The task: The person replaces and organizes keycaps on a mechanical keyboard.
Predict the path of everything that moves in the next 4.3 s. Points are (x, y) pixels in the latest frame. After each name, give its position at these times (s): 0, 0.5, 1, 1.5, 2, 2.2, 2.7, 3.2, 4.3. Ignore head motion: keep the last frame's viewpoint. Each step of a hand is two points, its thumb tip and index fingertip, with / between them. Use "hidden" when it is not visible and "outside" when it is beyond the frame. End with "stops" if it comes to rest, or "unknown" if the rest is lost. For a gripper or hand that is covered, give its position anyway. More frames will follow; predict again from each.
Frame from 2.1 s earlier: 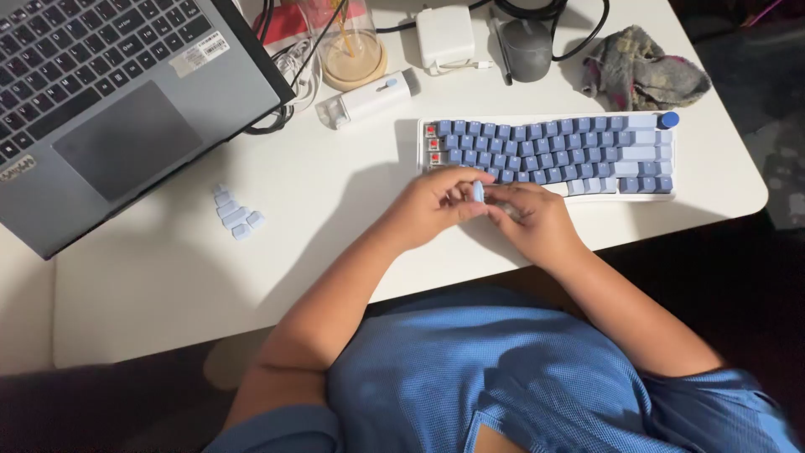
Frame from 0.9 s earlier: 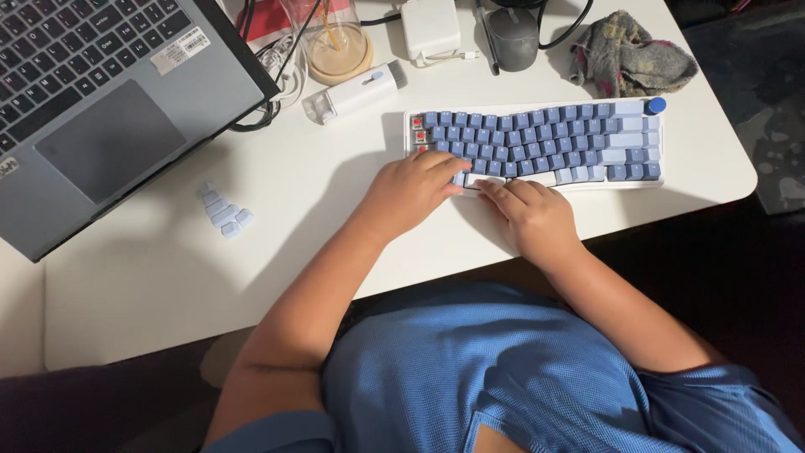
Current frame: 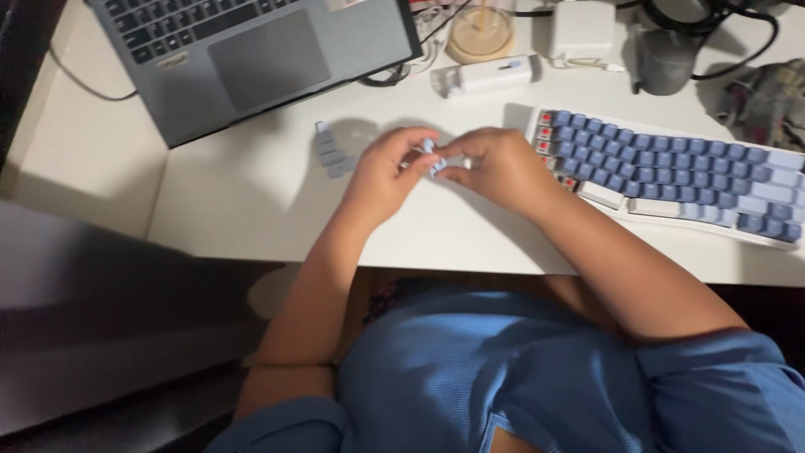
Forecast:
light blue keycap puller: (428, 147) (363, 139) (306, 121) (302, 129) (312, 176) (320, 178) (297, 173) (511, 141) (569, 117)
light blue keycap: (438, 166) (369, 149) (369, 151) (357, 159) (354, 164) (355, 165) (360, 174) stops
small white plastic tool: (467, 161) (401, 138) (401, 141) (385, 147) (383, 152) (384, 154) (391, 149) (534, 178) hidden
left hand: (433, 162)/(432, 138) (351, 128)/(358, 120) (306, 118)/(317, 110) (311, 130)/(311, 119) (332, 181)/(316, 170) (338, 183)/(325, 172) (331, 171)/(307, 170) (526, 152)/(523, 150) (568, 132)/(579, 108)
right hand: (441, 178)/(439, 156) (378, 157)/(371, 142) (380, 158)/(376, 147) (370, 168)/(366, 153) (368, 172)/(362, 159) (367, 173)/(363, 161) (374, 168)/(365, 150) (503, 181)/(517, 166) (593, 148)/(596, 138)

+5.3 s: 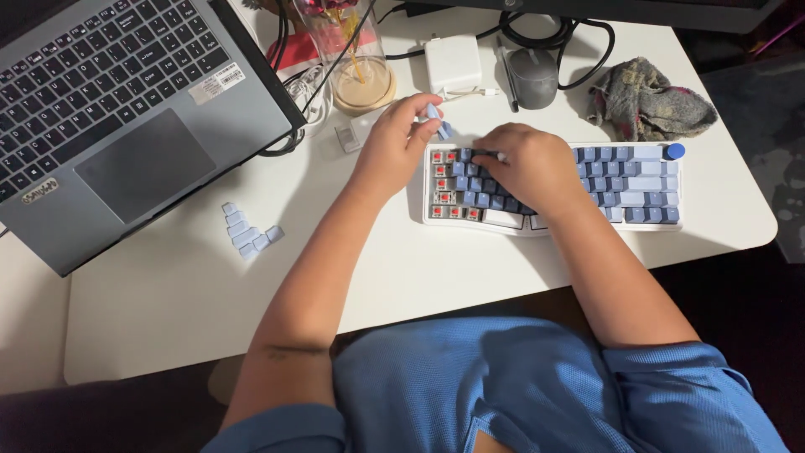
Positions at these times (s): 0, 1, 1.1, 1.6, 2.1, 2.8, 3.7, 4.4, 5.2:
light blue keycap puller: (434, 116) (267, 168) (259, 170) (184, 188) (199, 198) (353, 169) (458, 156) (451, 150) (457, 159)
dark blue keycap: (444, 130) (277, 183) (268, 184) (265, 177) (254, 190) (246, 190) stops
small white plastic tool: (501, 156) (307, 171) (288, 173) hidden hidden hidden hidden hidden hidden
left hand: (433, 123)/(434, 100) (260, 165)/(270, 153) (253, 169)/(262, 155) (174, 196)/(176, 174) (208, 202)/(193, 185) (352, 181)/(348, 152) (461, 170)/(465, 149) (457, 162)/(455, 138) (459, 174)/(463, 149)
right hand: (479, 160)/(479, 146) (288, 195)/(275, 178) (277, 196)/(273, 179) (274, 189)/(260, 171) (264, 199)/(257, 184) (405, 224)/(395, 214) (492, 205)/(490, 194) stops

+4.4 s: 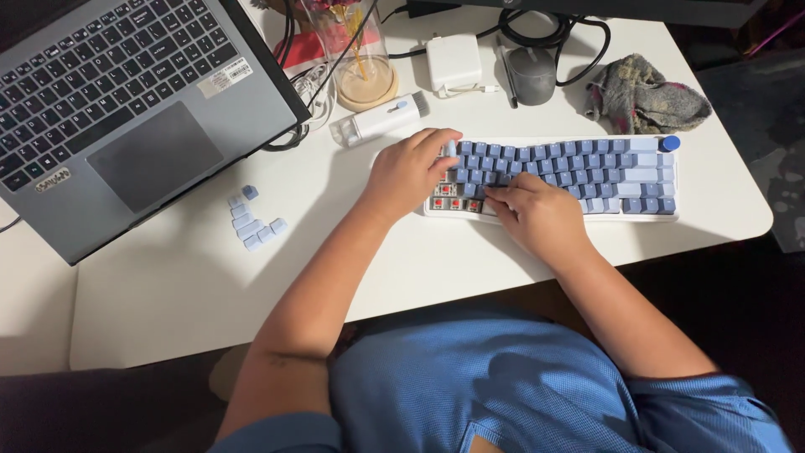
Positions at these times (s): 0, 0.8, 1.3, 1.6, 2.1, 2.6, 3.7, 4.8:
light blue keycap puller: (450, 150) (456, 159) (450, 147) (439, 150) (336, 165) (196, 181) (206, 190) (451, 153)
dark blue keycap: hidden hidden (454, 160) (448, 161) (345, 184) (253, 180) (251, 196) (246, 196)
small white plastic tool: hidden hidden hidden (518, 182) (367, 175) hidden hidden hidden
left hand: (456, 162)/(454, 138) (458, 174)/(462, 149) (448, 155)/(450, 130) (440, 159)/(442, 135) (339, 170)/(344, 152) (181, 183)/(181, 167) (214, 195)/(201, 180) (457, 163)/(456, 143)
right hand: (492, 202)/(490, 194) (491, 203)/(492, 194) (493, 206)/(493, 196) (485, 188)/(486, 164) (362, 192)/(352, 176) (267, 182)/(256, 170) (268, 195)/(259, 189) (466, 200)/(469, 188)

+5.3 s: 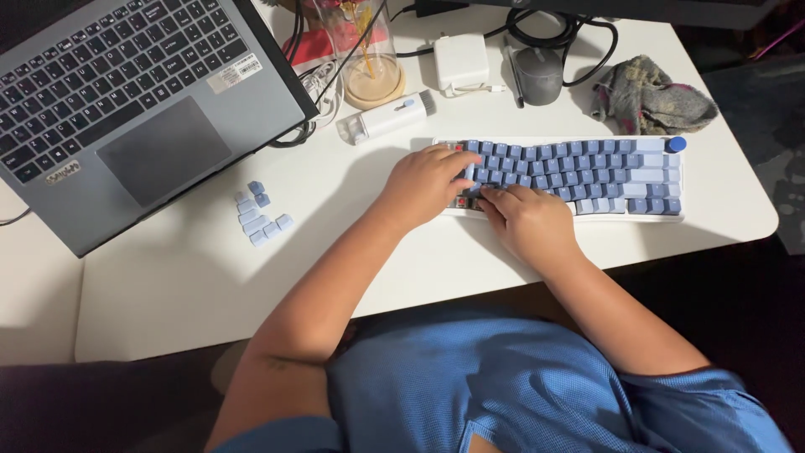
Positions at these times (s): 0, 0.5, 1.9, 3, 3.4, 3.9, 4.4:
light blue keycap puller: (469, 171) (464, 161) (214, 187) (273, 180) (460, 164) (474, 176) (461, 158)
dark blue keycap: hidden (468, 171) (280, 196) (267, 202) stops
left hand: (469, 186)/(474, 160) (467, 171)/(468, 149) (223, 194)/(212, 177) (273, 189)/(265, 165) (465, 177)/(467, 151) (474, 187)/(478, 164) (467, 178)/(472, 154)
right hand: (484, 204)/(488, 195) (492, 199)/(493, 188) (292, 204)/(279, 190) (314, 187)/(320, 183) (493, 212)/(490, 197) (491, 219)/(491, 199) (495, 220)/(495, 200)

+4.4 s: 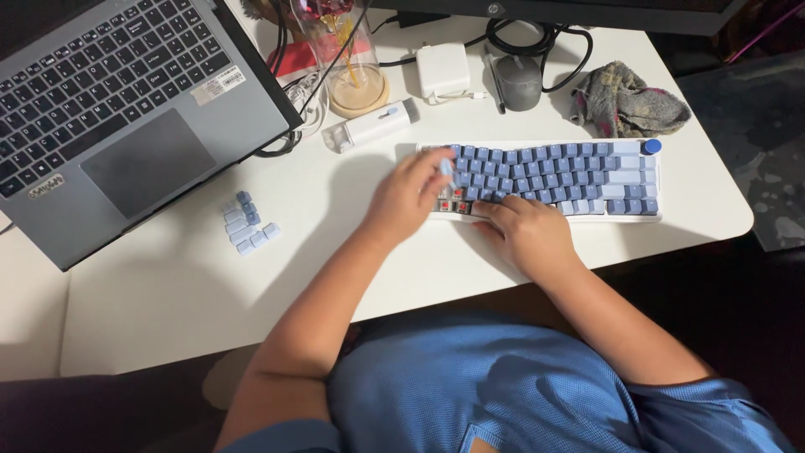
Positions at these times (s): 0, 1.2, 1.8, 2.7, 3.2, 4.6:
light blue keycap puller: (445, 167) (232, 193) (245, 187) (231, 179) (215, 182) (330, 162)
dark blue keycap: (450, 180) (260, 205) (261, 195) (242, 192) (260, 203) (245, 222)
left hand: (451, 187)/(456, 164) (236, 200)/(221, 180) (250, 190)/(237, 172) (231, 178)/(224, 163) (217, 185)/(214, 170) (326, 170)/(319, 146)
right hand: (480, 227)/(480, 208) (274, 202)/(285, 202) (285, 188)/(297, 187) (273, 192)/(276, 188) (288, 193)/(272, 188) (363, 197)/(378, 186)

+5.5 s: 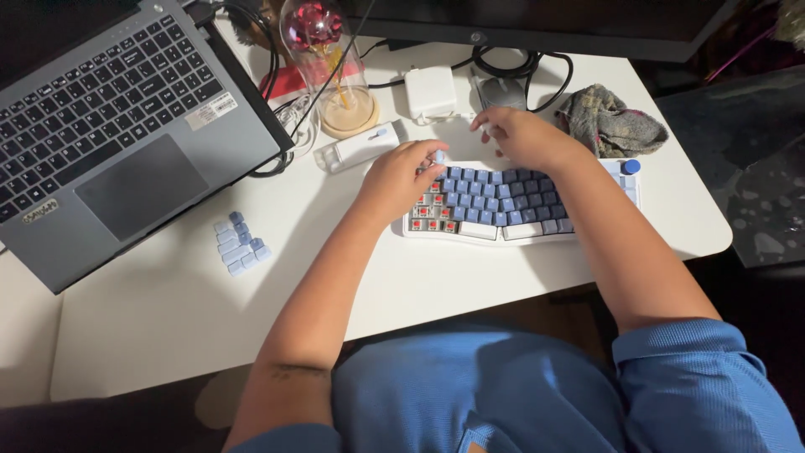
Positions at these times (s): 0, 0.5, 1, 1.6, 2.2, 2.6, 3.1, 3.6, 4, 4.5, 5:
light blue keycap puller: (439, 157) (433, 159) (433, 160) (430, 156) (433, 171) (428, 149) (445, 156) (445, 155) (439, 154) (392, 142) hidden
dark blue keycap: hidden hidden hidden hidden hidden (435, 161) (455, 167) (456, 168) (453, 163) (448, 185) (401, 206)
small white plastic tool: (484, 127) (425, 115) (416, 120) (403, 126) stops
left hand: (442, 171)/(444, 148) (439, 172)/(438, 149) (439, 172)/(436, 149) (433, 165)/(434, 141) (439, 184)/(444, 161) (427, 160)/(428, 135) (446, 172)/(449, 143) (442, 165)/(449, 136) (438, 165)/(442, 135) (398, 156)/(412, 133) (393, 221)/(396, 199)
right hand: (494, 134)/(473, 128) (445, 121)/(419, 104) (403, 117)/(406, 112) (486, 138)/(476, 123) (457, 218)/(469, 157) (458, 217)/(470, 158) (462, 160)/(456, 155) (469, 158)/(450, 158) (466, 158)/(452, 155) (455, 185)/(447, 179) (412, 210)/(401, 186)

